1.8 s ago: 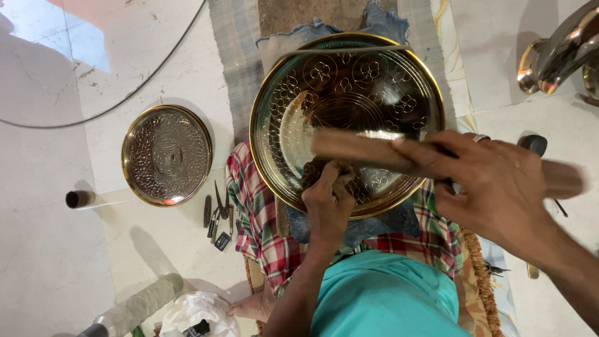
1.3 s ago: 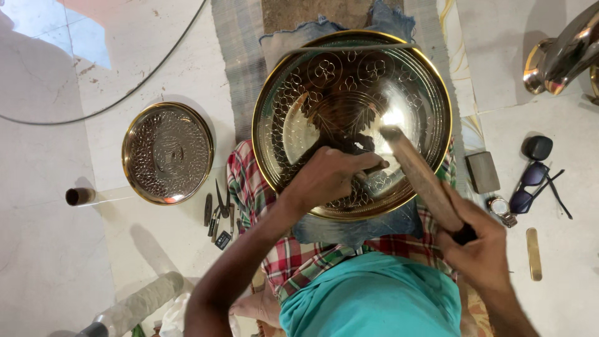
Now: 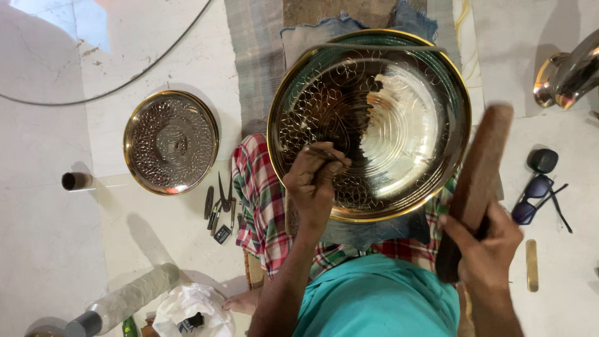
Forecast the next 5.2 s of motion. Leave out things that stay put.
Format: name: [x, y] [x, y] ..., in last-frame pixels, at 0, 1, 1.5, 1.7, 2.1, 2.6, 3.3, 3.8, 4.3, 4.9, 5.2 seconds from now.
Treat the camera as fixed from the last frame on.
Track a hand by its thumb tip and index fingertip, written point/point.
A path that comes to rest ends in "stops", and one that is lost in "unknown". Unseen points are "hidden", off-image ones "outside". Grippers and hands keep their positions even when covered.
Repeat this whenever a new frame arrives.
wooden mallet stick: [474, 192] [432, 155] [452, 167] [448, 152] [448, 191] [458, 214] [450, 212] [450, 220] [445, 219] [445, 215] [449, 212]
small metal engraving chisel: [328, 157] [366, 164] [369, 165] [365, 162] [349, 152] [411, 163] [419, 188] [412, 196] [408, 194] [408, 187] [410, 182]
left hand: [334, 160]/[335, 146] [351, 170]/[373, 153] [353, 168]/[375, 157] [346, 165]/[369, 151] [357, 154]/[362, 144] [394, 161]/[428, 160] [411, 172]/[419, 186] [402, 182]/[400, 179] [400, 183]/[405, 188] [402, 175]/[397, 182] [390, 168]/[408, 178]
right hand: [441, 218]/[457, 188] [446, 212]/[448, 157] [455, 220]/[462, 166] [457, 209]/[456, 153] [431, 233]/[455, 187] [441, 235]/[451, 229] [443, 207]/[454, 206] [444, 203]/[456, 205] [442, 204]/[457, 208] [442, 213]/[451, 209] [443, 216]/[453, 218]

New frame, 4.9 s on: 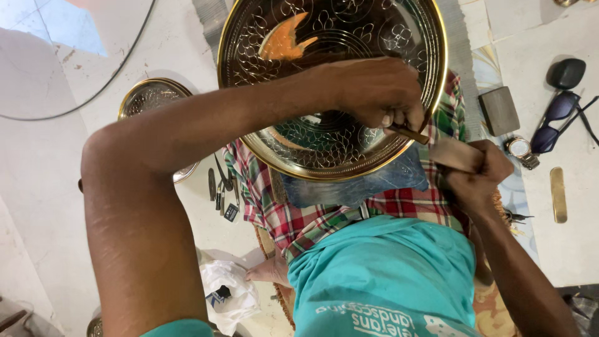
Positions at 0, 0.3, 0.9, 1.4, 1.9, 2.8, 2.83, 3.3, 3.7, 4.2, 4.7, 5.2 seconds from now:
wooden mallet stick: [459, 156] [463, 153] [460, 112] [453, 90] [466, 131] [459, 143] [462, 140] [473, 172] [465, 157] [477, 126] [473, 90] [511, 71]
small metal engraving chisel: [408, 133] [409, 127] [384, 100] [363, 99] [396, 107] [411, 129] [411, 129] [403, 141] [402, 133] [386, 110] [363, 107] [337, 100]
left hand: [400, 121]/[396, 130] [385, 117]/[406, 123] [359, 109]/[395, 91] [351, 105]/[369, 80] [375, 110]/[410, 102] [391, 119]/[411, 128] [391, 118]/[408, 129] [391, 123]/[389, 130] [381, 119]/[402, 128] [355, 113]/[396, 98] [347, 121]/[365, 92] [345, 104]/[351, 91]
right hand: [455, 155]/[464, 149] [457, 158]/[468, 158] [468, 142]/[474, 130] [483, 123]/[496, 103] [446, 170]/[449, 162] [459, 159]/[467, 156] [460, 157]/[468, 157] [452, 162]/[467, 154] [454, 167]/[464, 160] [463, 155]/[468, 144] [476, 120]/[481, 92] [468, 130]/[478, 99]

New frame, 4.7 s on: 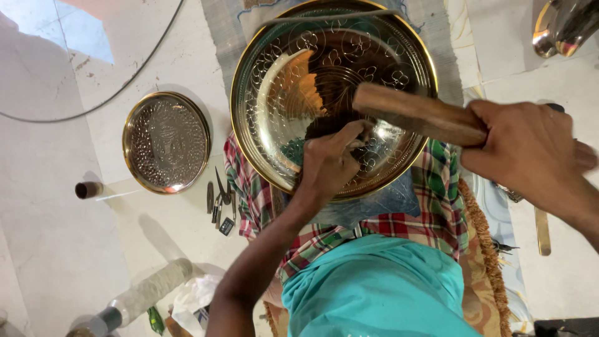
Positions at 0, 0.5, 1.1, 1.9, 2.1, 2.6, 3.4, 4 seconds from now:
wooden mallet stick: [463, 126] [497, 112] [472, 202] [449, 196] [445, 203] [425, 196] [466, 148] [433, 161]
small metal engraving chisel: [362, 134] [338, 125] [384, 141] [392, 156] [391, 161] [385, 163] [362, 136] [372, 133]
left hand: [346, 145]/[364, 120] [345, 130]/[352, 119] [356, 141]/[394, 133] [369, 148]/[374, 149] [372, 150]/[383, 155] [368, 153]/[384, 157] [339, 148]/[367, 129] [348, 143]/[376, 123]
right hand: [466, 154]/[471, 129] [458, 162]/[468, 135] [442, 228]/[479, 189] [415, 222]/[447, 195] [413, 228]/[437, 199] [412, 230]/[438, 199] [439, 202]/[452, 149] [423, 203]/[446, 161]

